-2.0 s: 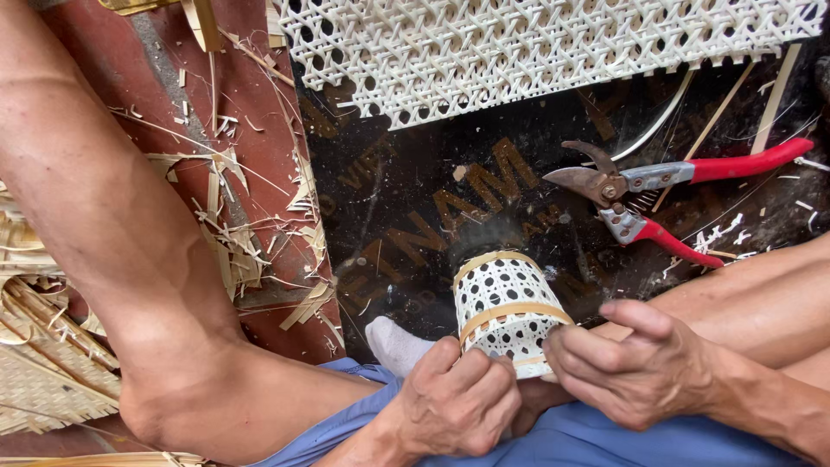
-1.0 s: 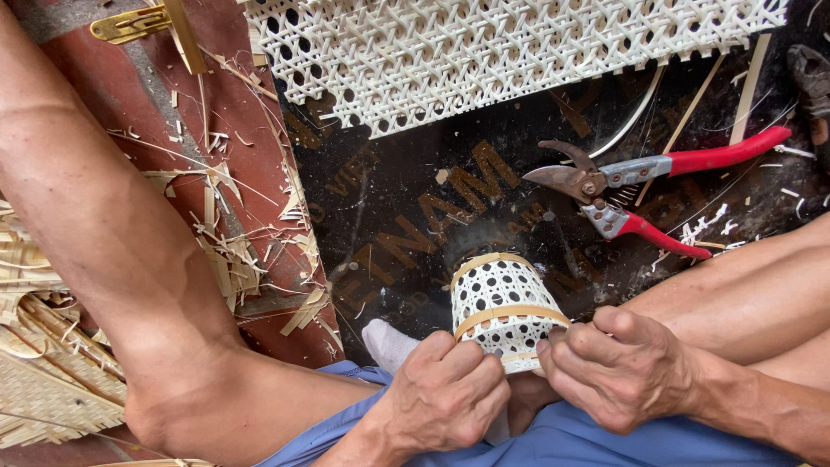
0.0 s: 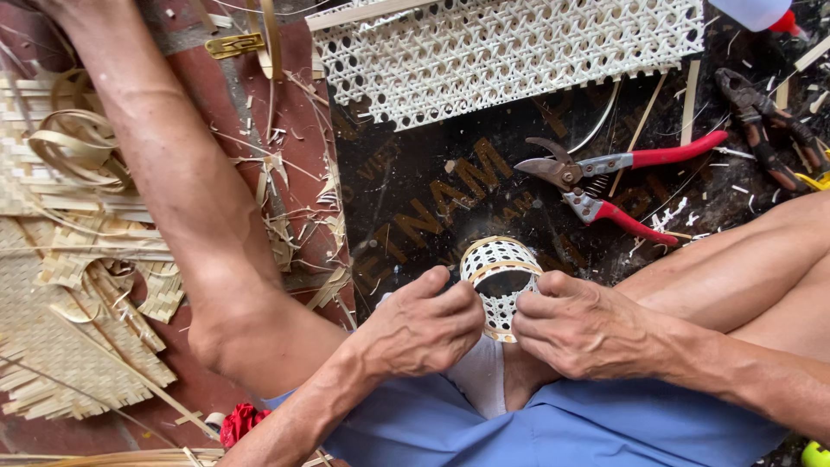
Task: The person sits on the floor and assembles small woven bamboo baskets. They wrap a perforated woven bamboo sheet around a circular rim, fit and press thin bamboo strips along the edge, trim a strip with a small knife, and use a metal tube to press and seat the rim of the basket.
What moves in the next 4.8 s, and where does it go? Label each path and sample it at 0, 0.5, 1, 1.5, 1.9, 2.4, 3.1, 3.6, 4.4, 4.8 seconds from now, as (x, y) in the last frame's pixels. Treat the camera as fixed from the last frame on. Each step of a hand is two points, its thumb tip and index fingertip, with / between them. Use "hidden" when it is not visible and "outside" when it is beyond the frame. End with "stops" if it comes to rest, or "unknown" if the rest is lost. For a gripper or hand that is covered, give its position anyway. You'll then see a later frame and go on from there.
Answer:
perforated woven bamboo basket: (501, 285) (501, 294) (504, 287) (511, 331) (512, 342) (496, 279) (478, 268) (478, 261) (475, 243) (471, 236)
round woven bamboo disc: hidden hidden hidden hidden hidden hidden hidden outside outside (482, 251)
left hand: (461, 344)/(470, 318) (456, 312)/(454, 283) (479, 287)/(471, 260) (503, 378)/(487, 366) (505, 396)/(494, 389) (476, 319)/(459, 284) (457, 295)/(436, 255) (455, 288)/(435, 254) (446, 277)/(433, 245) (435, 257)/(428, 228)
right hand: (552, 353)/(533, 334) (543, 320)/(540, 297) (510, 257)/(534, 265) (550, 371)/(560, 345) (558, 379)/(564, 372) (533, 294)/(539, 271) (514, 279)/(524, 274) outside outside (522, 251)/(519, 233)

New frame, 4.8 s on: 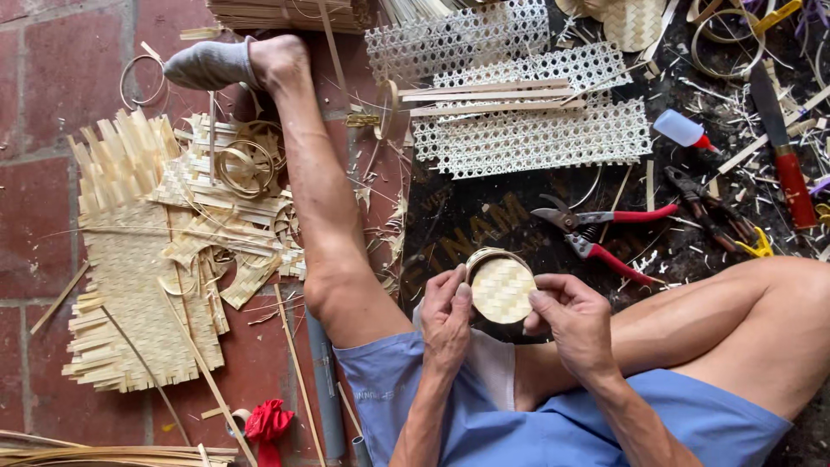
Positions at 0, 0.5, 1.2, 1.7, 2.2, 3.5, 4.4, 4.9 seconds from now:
left hand: (465, 287)/(462, 267) (470, 285)/(469, 263) (506, 319)/(469, 267) (501, 323)/(469, 271) (502, 321)/(469, 271) (498, 303)/(475, 276) (494, 301)/(480, 280) (486, 286)/(481, 275)
right hand: (536, 292)/(533, 280) (536, 291)/(535, 281) (533, 282)/(536, 265) (522, 315)/(528, 265) (512, 313)/(525, 267) (509, 297)/(530, 272) (521, 291)/(533, 268) (513, 280)/(526, 254)

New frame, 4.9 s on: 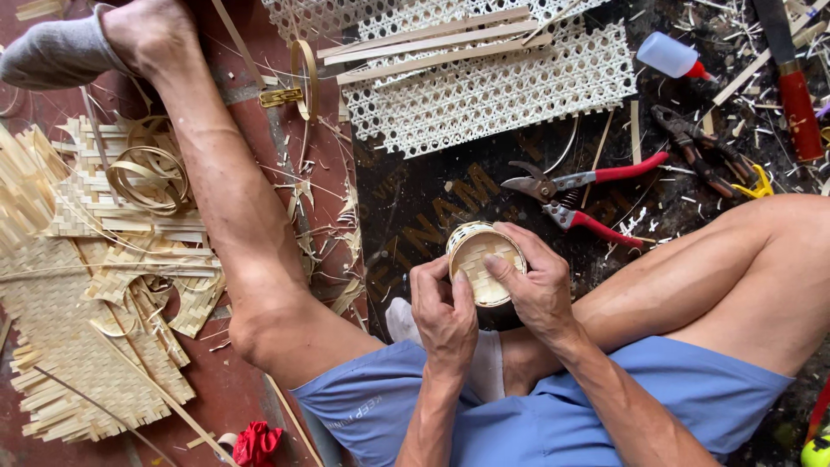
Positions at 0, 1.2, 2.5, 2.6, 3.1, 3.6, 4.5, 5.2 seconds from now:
perforated woven bamboo basket: (485, 262) (495, 272) (493, 278) (494, 273) (496, 269) (502, 287) (512, 293) (493, 319)
round woven bamboo disc: (488, 267) (499, 280) (496, 283) (496, 278) (494, 260) (502, 290) (522, 328) (537, 343)
left hand: (460, 271)/(453, 260) (477, 258)/(469, 234) (480, 253)/(478, 236) (478, 249)/(476, 231) (445, 237)/(479, 234) (484, 270)/(478, 249) (505, 341)/(452, 257) (529, 365)/(433, 341)
right hand: (489, 259)/(500, 226) (499, 254)/(493, 219) (492, 247)/(482, 229) (498, 247)/(485, 224) (512, 232)/(495, 213) (502, 267)/(488, 241) (537, 303)/(528, 282) (547, 379)/(537, 281)

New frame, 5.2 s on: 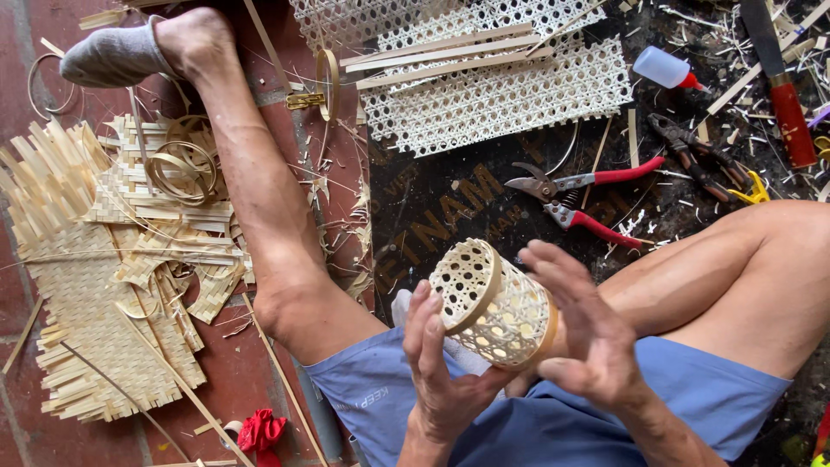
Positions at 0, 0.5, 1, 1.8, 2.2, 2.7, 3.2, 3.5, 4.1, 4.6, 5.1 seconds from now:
perforated woven bamboo basket: (493, 305) (505, 309) (485, 308) (489, 283) (489, 283) (486, 259) (495, 264) (497, 262) (499, 253) stops
round woven bamboo disc: (534, 328) hidden hidden (484, 276) (484, 275) (487, 259) (498, 271) stops
thin flat bamboo strip: (266, 42) (266, 42) (266, 42) (266, 42) (266, 42) (266, 42) (266, 42) (266, 42) (266, 42) outside (368, 74)
left hand: (527, 354)/(434, 319) (548, 359)/(453, 330) (475, 339)/(476, 331) (482, 328)/(477, 300) (461, 300)/(461, 286) (464, 297)/(456, 277) (466, 281)/(466, 273) (463, 280)/(462, 273) (406, 258)/(409, 249) (442, 258)/(443, 254) (345, 326)/(335, 320)
right hand: (544, 365)/(536, 271) (528, 352)/(531, 282) (500, 343)/(498, 280) (525, 282)/(520, 262) (521, 275)/(516, 262) (533, 274)/(531, 246) (527, 261)/(525, 256) (539, 256)/(533, 251) (431, 65)/(434, 60) outside/(214, 18) (402, 91)/(400, 96)

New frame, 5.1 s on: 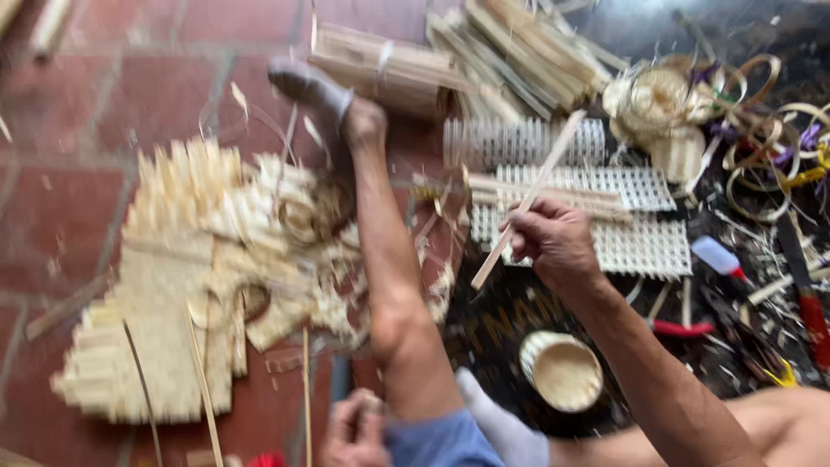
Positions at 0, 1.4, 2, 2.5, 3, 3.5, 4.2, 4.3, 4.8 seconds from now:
thin flat bamboo strip: (529, 198) outside outside outside outside outside (587, 414) (580, 422) outside
wide gray metal tube: (340, 379) outside outside outside outside outside (497, 448) (518, 455) outside
left hand: (384, 394)/(376, 385) outside/(517, 458) outside outside outside (437, 203)/(418, 173) (563, 433)/(588, 387) (567, 443)/(578, 393) outside
right hand: (518, 212)/(515, 214) outside outside outside outside outside (587, 432)/(588, 376) (593, 446)/(584, 381) outside

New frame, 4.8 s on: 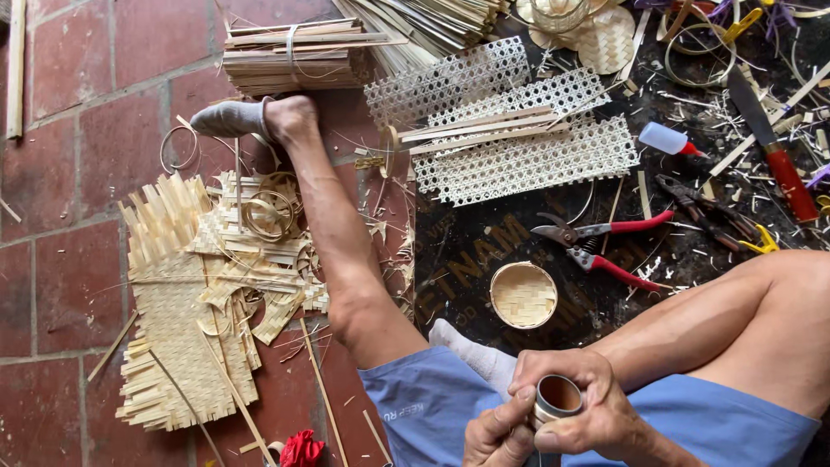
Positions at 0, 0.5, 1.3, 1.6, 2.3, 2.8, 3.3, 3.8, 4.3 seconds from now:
thin flat bamboo strip: (545, 413) (382, 358) (446, 355) (439, 368) (440, 371) (447, 388) (452, 410) (448, 407) (529, 448)
wide gray metal tube: (554, 415) (394, 409) (377, 396) (372, 404) (356, 427) stops
dark-handled pliers: (707, 213) (707, 213) (707, 213) (689, 208) (590, 357) (568, 395) (582, 458) (558, 458) (614, 399)
left hand: (523, 432)/(528, 396) (399, 367)/(372, 324) (324, 174)/(312, 148) (421, 371)/(421, 351) (489, 390)/(500, 381) (504, 399)/(508, 389) (509, 443)/(506, 441) (509, 455)/(501, 452) outside
right hand: (539, 431)/(523, 392) (438, 441)/(417, 376) (428, 416)/(420, 407) (644, 251)/(658, 227) (590, 401)/(577, 361) (589, 423)/(594, 394) outside outside (633, 428)/(602, 430)

